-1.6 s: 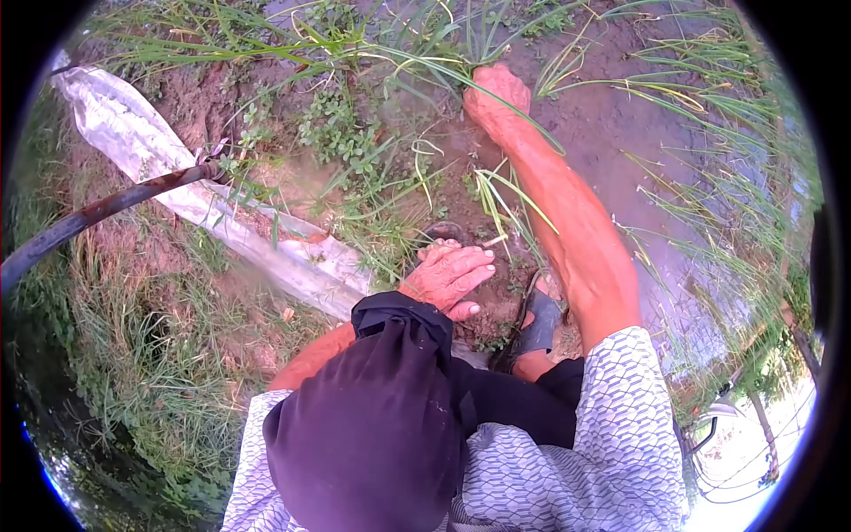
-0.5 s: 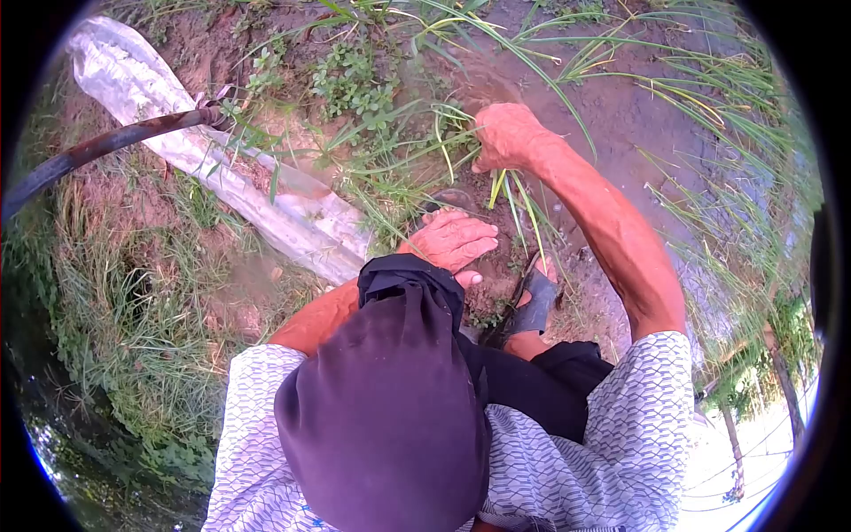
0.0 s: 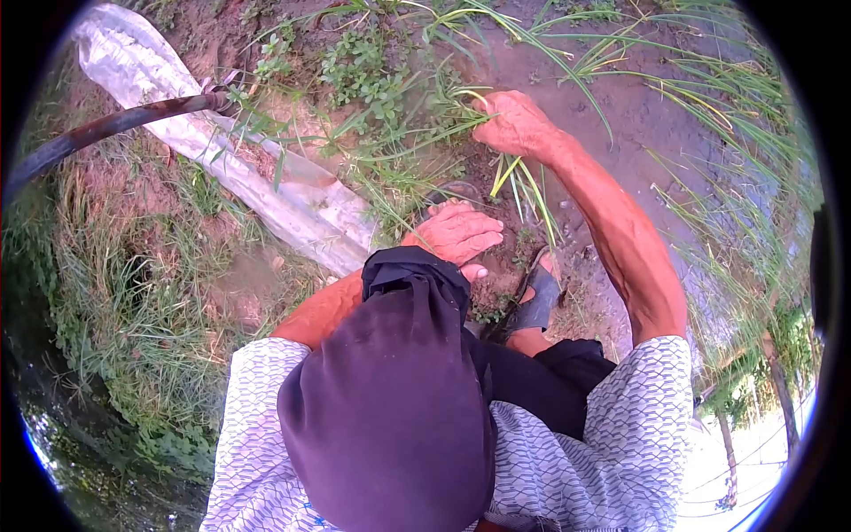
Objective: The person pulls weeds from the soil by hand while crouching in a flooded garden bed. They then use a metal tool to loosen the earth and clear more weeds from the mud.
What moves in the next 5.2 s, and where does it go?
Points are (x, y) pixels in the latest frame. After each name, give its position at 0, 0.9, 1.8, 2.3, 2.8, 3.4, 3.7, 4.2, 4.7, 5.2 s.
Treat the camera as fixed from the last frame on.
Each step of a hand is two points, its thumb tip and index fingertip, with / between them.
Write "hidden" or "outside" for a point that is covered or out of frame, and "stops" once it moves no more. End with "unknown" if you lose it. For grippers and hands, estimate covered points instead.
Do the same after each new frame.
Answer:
small bunch of green weeds: (459, 112) (451, 75) (430, 92) (489, 76) (386, 193) hidden hidden hidden hidden hidden
bunch of grassy and leafy weeds: (396, 133) (396, 133) (396, 133) (396, 133) (396, 133) (396, 133) (400, 118) (383, 98) (354, 116) (323, 105)
right hand: (486, 128)/(482, 122) (462, 79)/(455, 61) (463, 90)/(441, 77) (467, 99)/(471, 108) (408, 188)/(400, 179) (444, 141)/(443, 133) (424, 147)/(419, 127) (384, 127)/(389, 111) (370, 150)/(356, 139) (336, 147)/(348, 146)

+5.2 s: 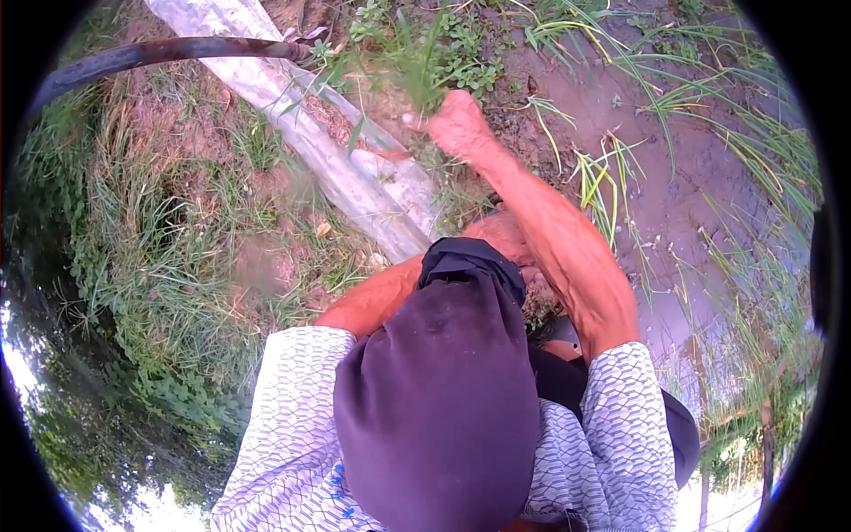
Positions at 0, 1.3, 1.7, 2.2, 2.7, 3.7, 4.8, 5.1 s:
bunch of grassy and leafy weeds: (420, 80) (475, 66) hidden hidden hidden hidden hidden hidden
broadleaf weed clump: (463, 47) (463, 47) (463, 47) (463, 47) (463, 47) (463, 47) (463, 47) (443, 41)
left hand: (533, 274)/(551, 248) (538, 275)/(553, 248) (538, 278)/(551, 252) (531, 279)/(544, 264) (535, 276)/(543, 260) (532, 278)/(549, 257) (447, 147)/(443, 123) (446, 151)/(439, 126)
right hand: (421, 124)/(433, 126) (446, 92)/(455, 86) (458, 146)/(446, 137) (480, 172)/(482, 169) (480, 145)/(477, 132) (475, 94)/(483, 96) (500, 74)/(503, 69) (451, 80)/(460, 47)

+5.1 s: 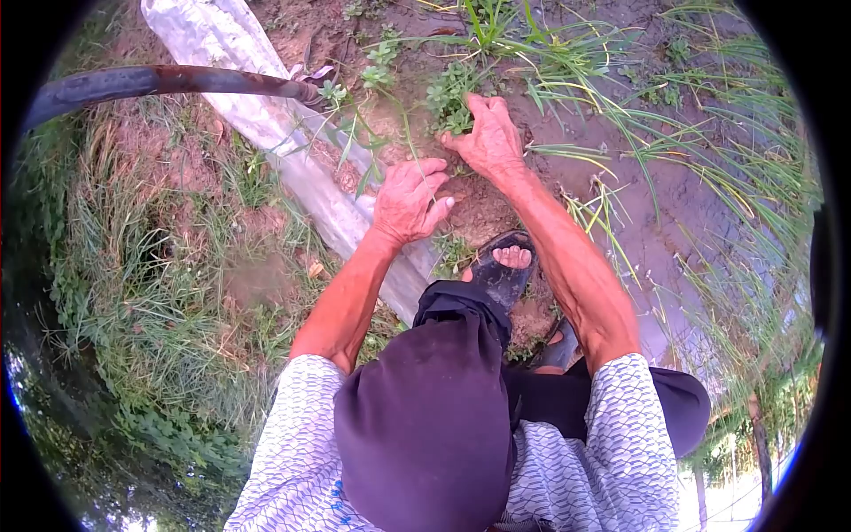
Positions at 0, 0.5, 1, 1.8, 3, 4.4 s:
broadleaf weed clump: (455, 96) (469, 99) (459, 81) (430, 77) (362, 53) hidden
right hand: (456, 132)/(466, 100) (464, 129)/(466, 123) (468, 106)/(490, 74) (461, 90)/(446, 64) (375, 77)/(387, 63) (431, 97)/(450, 98)

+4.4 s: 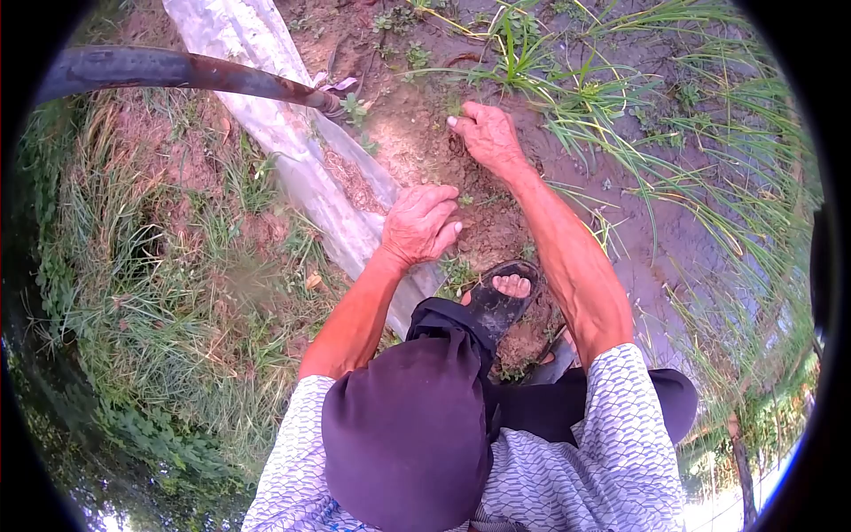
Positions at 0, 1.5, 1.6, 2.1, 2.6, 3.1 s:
long-bladed grass tuft: (515, 63) (423, 87) (433, 57) (475, 61) (469, 46) (503, 30)
right hand: (452, 122)/(469, 125) (471, 96)/(459, 82) (486, 83)/(473, 69) (478, 100)/(482, 91) (484, 85)/(488, 73) (529, 60)/(532, 60)

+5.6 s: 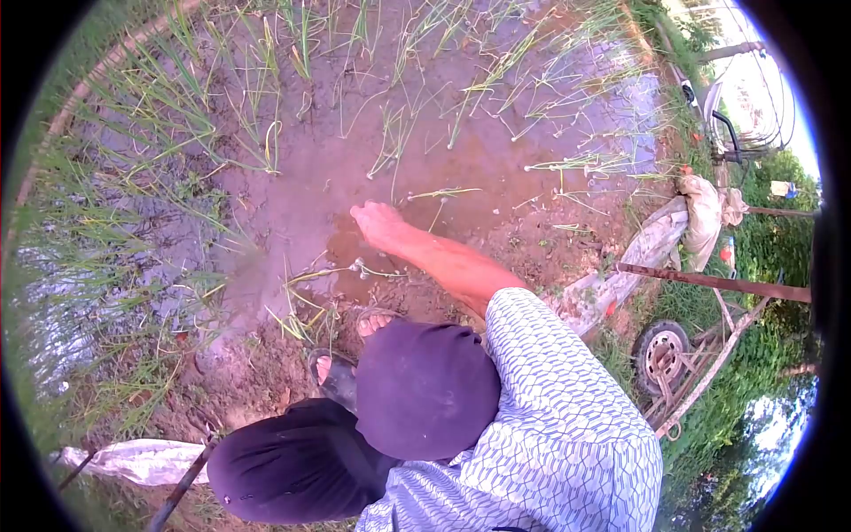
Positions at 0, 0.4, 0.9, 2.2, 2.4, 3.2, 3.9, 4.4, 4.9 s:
right hand: (366, 221)/(364, 220) (364, 230)/(367, 236) (444, 251)/(442, 250) (230, 392)/(229, 377) (204, 392)/(200, 377) (209, 299)/(207, 293) (281, 265)/(284, 260) (300, 233)/(307, 228) (290, 253)/(295, 253)

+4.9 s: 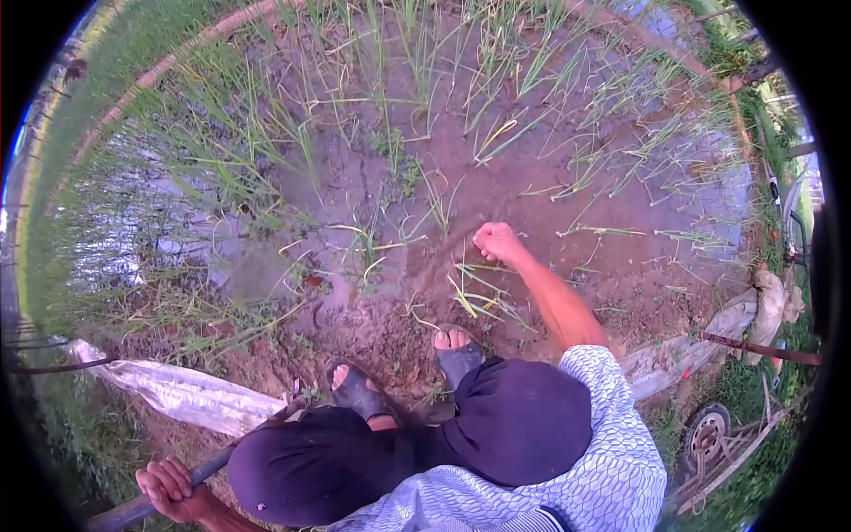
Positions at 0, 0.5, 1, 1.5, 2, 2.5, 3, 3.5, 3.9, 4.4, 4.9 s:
small leafy weed: (408, 173) (408, 173) (408, 173) (408, 173) (408, 173) (408, 173) (408, 173) (399, 180) (412, 202) (403, 166) (394, 168)
right hand: (475, 239)/(478, 242) (481, 220)/(480, 217) (460, 202)/(461, 202) (461, 193)/(463, 188) (440, 197)/(441, 192) (436, 203)/(434, 199) (411, 202)/(408, 197) (395, 197)/(396, 185) (402, 210)/(405, 202) (404, 173)/(402, 156) (397, 169)/(391, 158)

